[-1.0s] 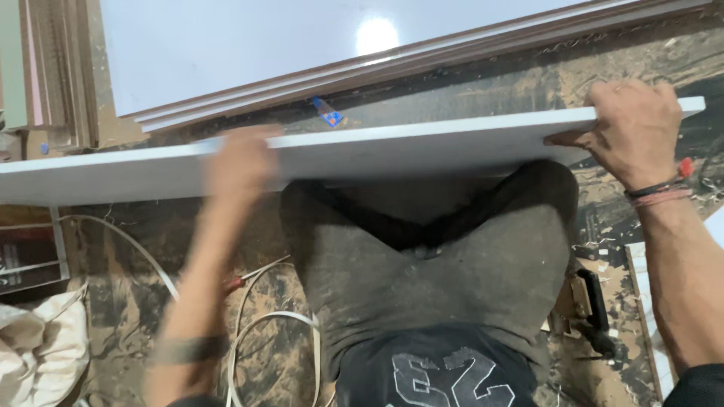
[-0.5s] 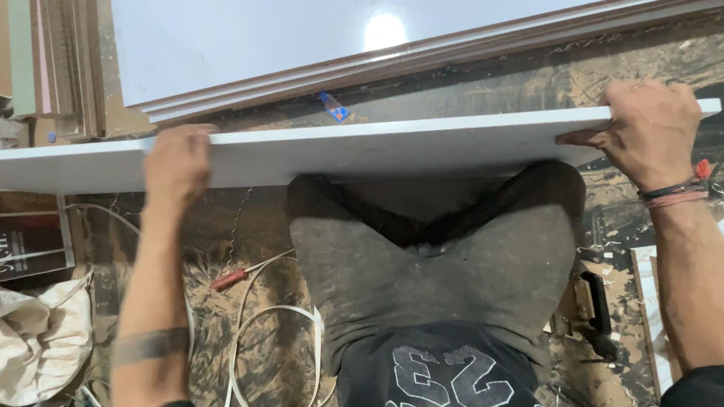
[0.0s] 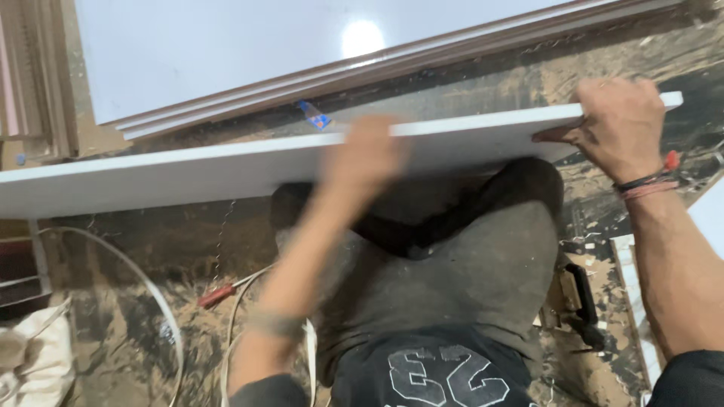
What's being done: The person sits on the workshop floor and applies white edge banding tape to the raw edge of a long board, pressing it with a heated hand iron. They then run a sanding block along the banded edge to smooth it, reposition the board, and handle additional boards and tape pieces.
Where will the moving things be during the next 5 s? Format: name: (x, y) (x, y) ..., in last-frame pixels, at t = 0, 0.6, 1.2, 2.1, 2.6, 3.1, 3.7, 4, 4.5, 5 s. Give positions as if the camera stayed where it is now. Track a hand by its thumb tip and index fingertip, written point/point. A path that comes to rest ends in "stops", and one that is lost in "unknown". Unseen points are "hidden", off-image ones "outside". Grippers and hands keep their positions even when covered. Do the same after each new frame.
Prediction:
long white board: (300, 162) (305, 163) (284, 168) (287, 173) (290, 170) (292, 174) (291, 173) (295, 176) (344, 167) (315, 175)
small sanding pad: (337, 136) (491, 109) (685, 65) (360, 143) (379, 131) (375, 140) (418, 145) (685, 122) (607, 250) (592, 233)
left hand: (388, 146)/(380, 130) (561, 118)/(567, 98) (386, 146)/(367, 134) (360, 158)/(337, 136) (360, 152)/(333, 140) (360, 158)/(336, 142) (362, 162)/(329, 153) (357, 163)/(327, 152) (404, 156)/(401, 136) (449, 159)/(448, 141)
right hand: (540, 141)/(591, 118) (547, 141)/(574, 110) (666, 87)/(684, 54) (384, 165)/(370, 132) (387, 171)/(391, 129) (391, 159)/(390, 138) (389, 163)/(387, 153) (678, 121)/(673, 141) (632, 232)/(629, 236) (513, 157)/(521, 127)

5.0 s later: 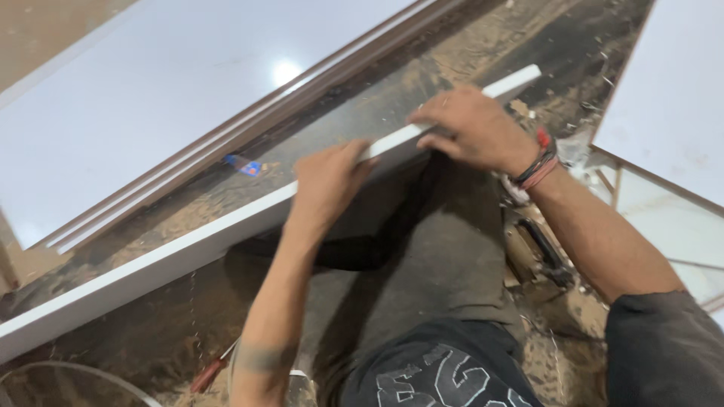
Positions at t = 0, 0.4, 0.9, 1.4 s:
long white board: (249, 223) (230, 236) (291, 202) (350, 194)
left hand: (370, 163)/(364, 147) (176, 259)/(161, 249) (168, 270)/(152, 259) (222, 311)/(219, 284)
right hand: (422, 142)/(417, 114) (343, 178)/(334, 164) (447, 111)/(446, 97) (468, 137)/(464, 128)

